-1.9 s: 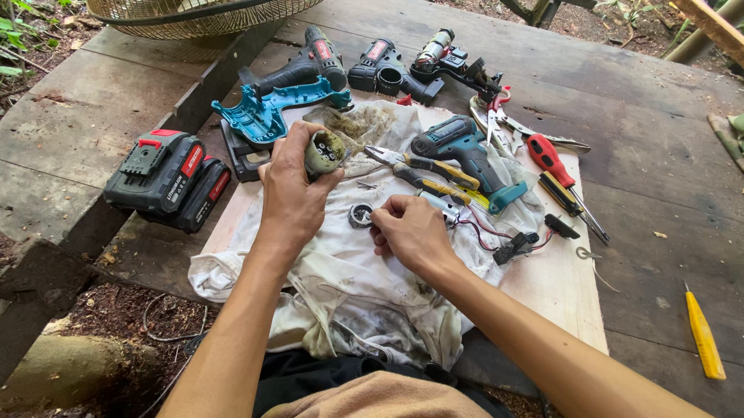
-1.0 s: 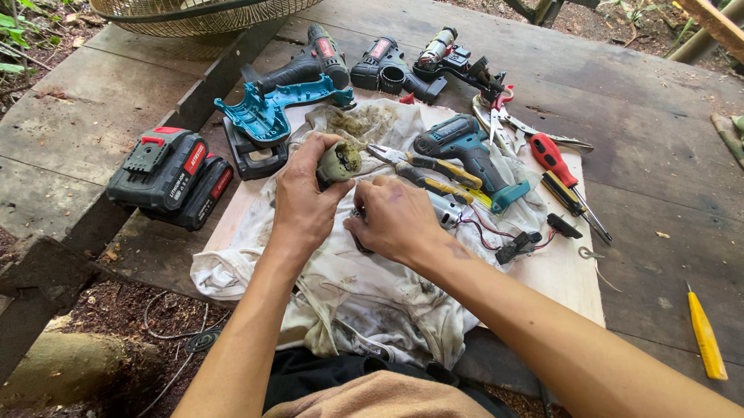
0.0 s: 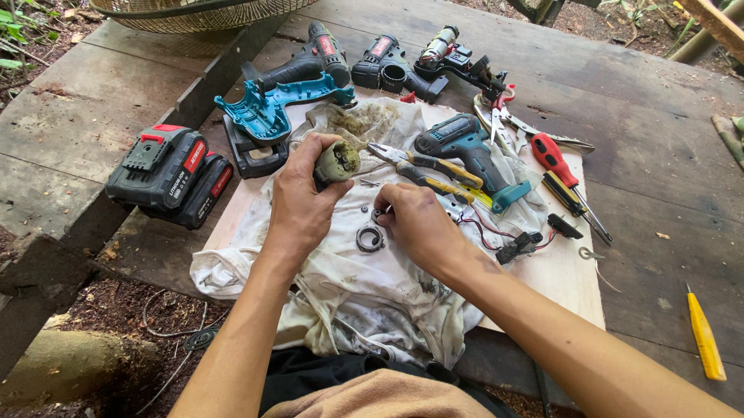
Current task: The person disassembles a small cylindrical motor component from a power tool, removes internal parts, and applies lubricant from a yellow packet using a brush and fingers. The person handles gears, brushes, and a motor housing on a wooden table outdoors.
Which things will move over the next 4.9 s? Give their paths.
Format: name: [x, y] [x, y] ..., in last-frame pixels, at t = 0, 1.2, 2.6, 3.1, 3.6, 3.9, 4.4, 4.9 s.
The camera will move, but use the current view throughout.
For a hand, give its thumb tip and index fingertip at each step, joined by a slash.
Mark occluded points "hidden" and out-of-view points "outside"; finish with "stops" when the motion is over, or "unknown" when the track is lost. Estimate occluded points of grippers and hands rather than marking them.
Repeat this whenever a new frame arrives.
greasy drill gearbox housing with black chuck: [336, 163] [338, 175] [323, 159] [326, 163] [326, 163] [327, 165] [327, 164] [319, 157]
small planet gear carrier: [381, 215] [377, 218] [379, 215] [378, 212] [369, 233] [367, 237] stops
right hand: [381, 215]/[382, 207] [369, 207]/[369, 203] [390, 233]/[373, 209] [376, 223]/[381, 210] [372, 244]/[365, 229] [369, 240]/[368, 225] [369, 222]/[369, 214] [366, 233]/[373, 224]

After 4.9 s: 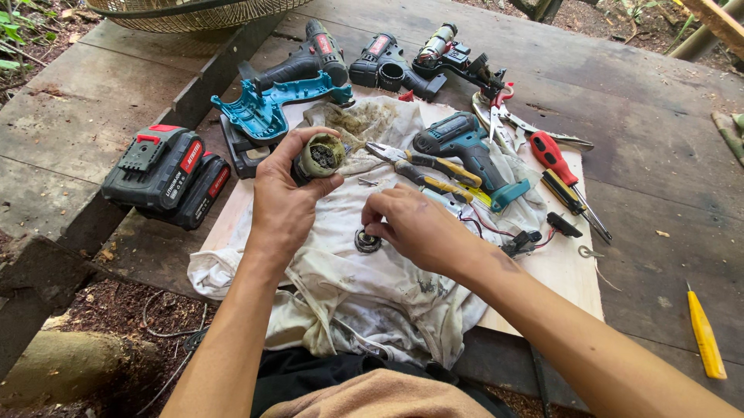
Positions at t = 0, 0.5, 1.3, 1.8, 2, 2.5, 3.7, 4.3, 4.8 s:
greasy drill gearbox housing with black chuck: [320, 157] [337, 165] [360, 178] [358, 173] [342, 158] [326, 139] [323, 159] [317, 159] [337, 150]
dark round gear assembly: hidden hidden hidden hidden hidden hidden [375, 166] [379, 164] [374, 181]
left hand: [347, 181]/[337, 138] [349, 190]/[346, 147] [345, 191]/[355, 146] [356, 141]/[307, 80] [341, 141]/[318, 133] [346, 133]/[330, 127] [316, 148]/[323, 149] [292, 147]/[314, 148] [292, 140]/[337, 135]
right hand: [366, 233]/[374, 224] [384, 175]/[374, 171] [375, 162]/[353, 170] [389, 158]/[364, 163] [392, 154]/[369, 159] [406, 147]/[364, 159] [379, 151]/[360, 155] [390, 148]/[370, 150] [370, 184]/[365, 172]

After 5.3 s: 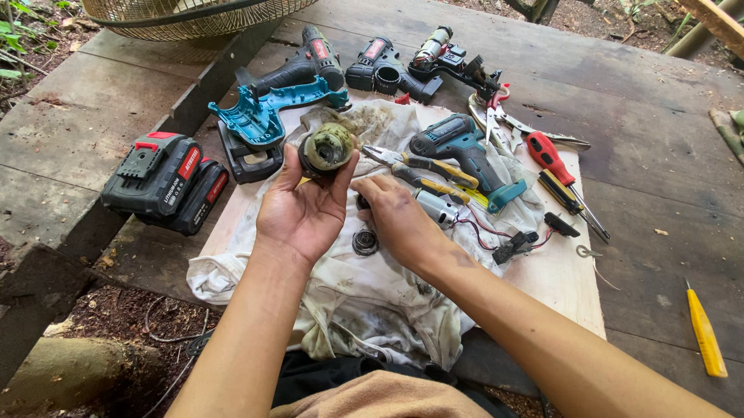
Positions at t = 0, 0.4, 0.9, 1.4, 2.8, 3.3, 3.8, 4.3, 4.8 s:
greasy drill gearbox housing with black chuck: [327, 151] [318, 151] [311, 154] [308, 159] [321, 157] [318, 155] [322, 156] stops
dark round gear assembly: [364, 201] [363, 201] [367, 197] [370, 182] [367, 190] [369, 197] stops
left hand: [282, 144]/[333, 135] [275, 142]/[330, 135] [266, 146]/[316, 139] [264, 150]/[314, 141] [283, 147]/[328, 142] [284, 147]/[332, 142] [284, 148]/[331, 145] [288, 150]/[333, 146] [290, 151]/[335, 147]
right hand: [365, 209]/[351, 184] [360, 216]/[353, 184] [364, 208]/[367, 184] [374, 173]/[362, 178] [382, 197]/[366, 169] [366, 206]/[362, 172] [378, 157]/[352, 149] [366, 178]/[336, 164] [366, 174]/[334, 158]

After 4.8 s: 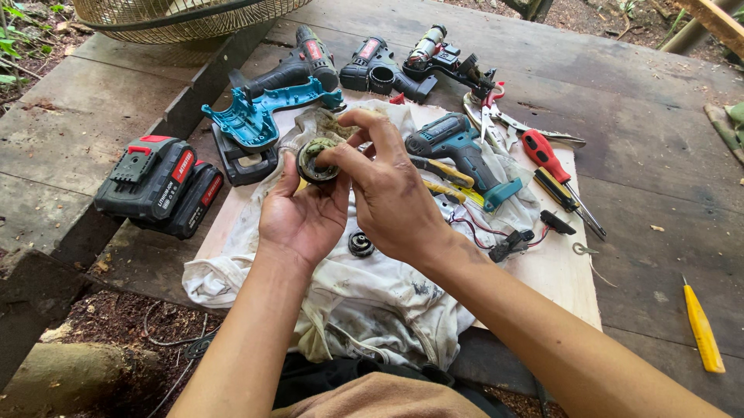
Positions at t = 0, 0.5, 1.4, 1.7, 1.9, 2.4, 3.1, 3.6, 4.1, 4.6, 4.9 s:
greasy drill gearbox housing with black chuck: [319, 160] [318, 160] [320, 158] [323, 161] [324, 162] [323, 162] [325, 163] [327, 165] [331, 166] stops
left hand: [281, 153]/[326, 148] [281, 154]/[326, 148] [284, 137]/[333, 150] [285, 140]/[330, 154] [285, 138]/[330, 153] [285, 136]/[333, 151] [286, 136]/[333, 150] [292, 136]/[334, 154] [295, 138]/[336, 154] [295, 139]/[335, 158] [301, 140]/[339, 161]
right hand: [357, 177]/[324, 161] [355, 178]/[329, 158] [370, 165]/[341, 144] [368, 176]/[344, 155] [368, 179]/[340, 158] [362, 175]/[332, 155] [373, 172]/[344, 149] [364, 177]/[337, 158] [382, 176]/[350, 154] [373, 184]/[341, 163] [371, 183]/[350, 161]

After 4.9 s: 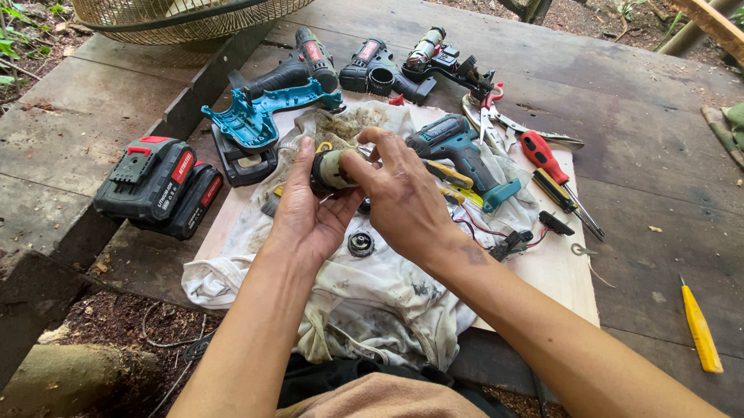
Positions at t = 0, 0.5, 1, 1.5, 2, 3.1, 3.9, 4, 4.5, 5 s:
right hand: [371, 183]/[350, 160] [381, 185]/[351, 162] [376, 182]/[350, 163] [366, 186]/[349, 174] [357, 187]/[331, 167] [352, 188]/[326, 167] [365, 180]/[333, 154] [367, 177]/[337, 155] [363, 184]/[339, 164] [364, 190]/[334, 171]

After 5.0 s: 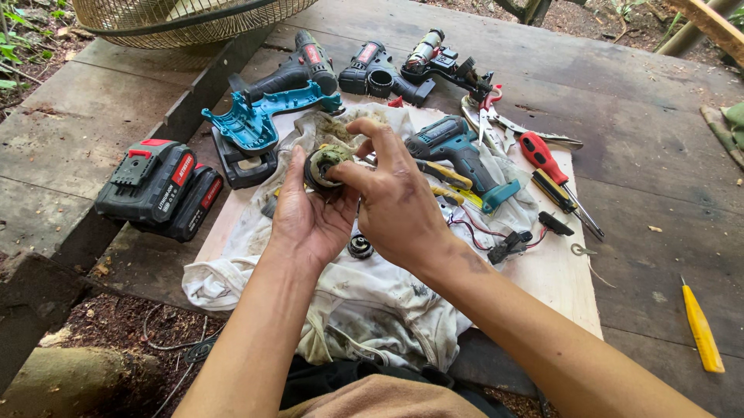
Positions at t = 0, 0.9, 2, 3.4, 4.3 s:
greasy drill gearbox housing with black chuck: [327, 167] [324, 163] [319, 165] [344, 160] [349, 165]
black and yellow screwdriver: [557, 196] [557, 196] [557, 196] [557, 196] [541, 175]
left hand: [291, 146]/[337, 155] [290, 148]/[336, 152] [278, 148]/[325, 155] [310, 140]/[356, 152] [317, 144]/[364, 159]
right hand: [363, 191]/[334, 172] [352, 181]/[325, 161] [347, 165]/[335, 148] [422, 140]/[416, 137] [552, 175]/[555, 185]

